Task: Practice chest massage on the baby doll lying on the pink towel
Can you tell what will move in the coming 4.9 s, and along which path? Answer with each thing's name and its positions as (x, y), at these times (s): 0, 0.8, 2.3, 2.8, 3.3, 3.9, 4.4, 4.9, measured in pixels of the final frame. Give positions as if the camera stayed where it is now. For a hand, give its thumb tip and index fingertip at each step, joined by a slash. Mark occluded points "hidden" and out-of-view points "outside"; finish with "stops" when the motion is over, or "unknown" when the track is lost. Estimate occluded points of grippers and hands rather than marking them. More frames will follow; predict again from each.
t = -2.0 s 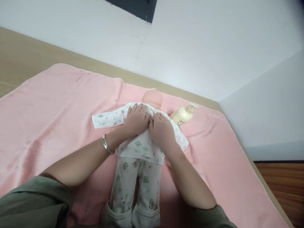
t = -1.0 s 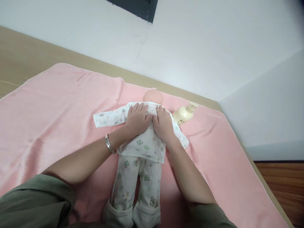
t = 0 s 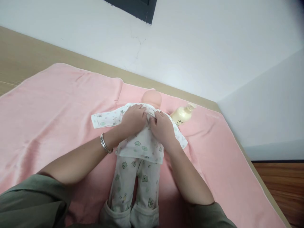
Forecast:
left hand: (145, 112)/(146, 114) (148, 113)/(147, 117) (149, 118)/(148, 110) unknown
right hand: (153, 117)/(151, 120) (153, 117)/(150, 119) (153, 115)/(150, 111) (152, 118)/(151, 122) (150, 119)/(151, 119) (153, 117)/(155, 111) (152, 119)/(151, 121) (151, 117)/(154, 108)

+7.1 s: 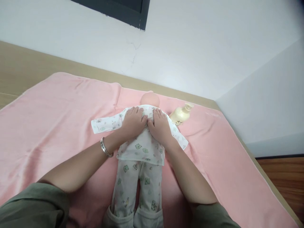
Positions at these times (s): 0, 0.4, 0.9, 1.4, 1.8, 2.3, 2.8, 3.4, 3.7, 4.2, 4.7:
left hand: (144, 116)/(144, 118) (145, 120)/(144, 125) (147, 120)/(147, 114) (145, 117)/(145, 119) (146, 119)/(147, 120) (149, 121)/(148, 115) (147, 119)/(147, 115) (143, 115)/(144, 111) stops
right hand: (150, 119)/(154, 110) (150, 121)/(152, 116) (151, 118)/(153, 111) (151, 119)/(150, 117) (151, 118)/(152, 111) (153, 116)/(153, 110) (151, 119)/(150, 111) (150, 119)/(147, 111) (153, 116)/(152, 105) (151, 119)/(147, 109) (151, 119)/(149, 107)

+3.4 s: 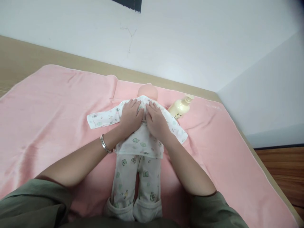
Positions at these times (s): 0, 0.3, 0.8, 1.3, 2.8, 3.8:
left hand: (140, 109)/(142, 105) (141, 109)/(141, 103) (141, 110)/(142, 104) (141, 111)/(143, 105) (139, 108)/(142, 104) (169, 84)/(174, 88)
right hand: (147, 113)/(144, 105) (151, 109)/(150, 98) (148, 113)/(144, 102) (148, 113)/(147, 99) (146, 116)/(138, 111) (180, 94)/(182, 93)

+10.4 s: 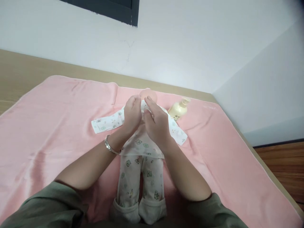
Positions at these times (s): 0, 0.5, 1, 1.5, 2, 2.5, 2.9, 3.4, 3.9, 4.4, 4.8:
left hand: (137, 99)/(143, 99) (139, 110)/(145, 110) (139, 112)/(143, 108) (138, 112)/(141, 108) (138, 113)/(142, 108) (138, 113)/(142, 109) (138, 113)/(142, 109) (138, 112)/(142, 108) (138, 111)/(142, 108) (142, 111)/(144, 109) (141, 111)/(142, 109)
right hand: (147, 109)/(140, 97) (144, 112)/(137, 107) (144, 117)/(138, 110) (142, 122)/(139, 112) (142, 122)/(139, 113) (145, 123)/(139, 114) (143, 121)/(142, 109) (142, 127)/(142, 113) (142, 123)/(142, 111) (144, 120)/(142, 108) (146, 118)/(147, 107)

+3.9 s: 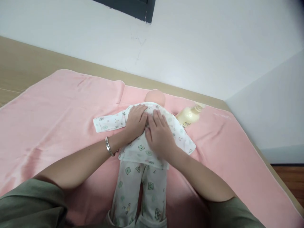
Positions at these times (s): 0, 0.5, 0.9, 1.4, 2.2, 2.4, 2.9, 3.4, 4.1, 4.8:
left hand: (144, 112)/(149, 109) (149, 113)/(150, 110) (148, 112)/(149, 111) (147, 112)/(147, 111) (152, 118)/(151, 111) (150, 118)/(152, 114) (149, 114)/(150, 113) (150, 115)/(151, 111) (149, 115)/(150, 113) (149, 114)/(149, 111)
right hand: (147, 127)/(148, 113) (150, 123)/(148, 110) (153, 121)/(154, 109) (153, 124)/(158, 112) (158, 115)/(158, 107) (156, 118)/(158, 108) (156, 117)/(157, 107) (156, 117)/(158, 107) (155, 120)/(154, 110) (155, 120)/(156, 109)

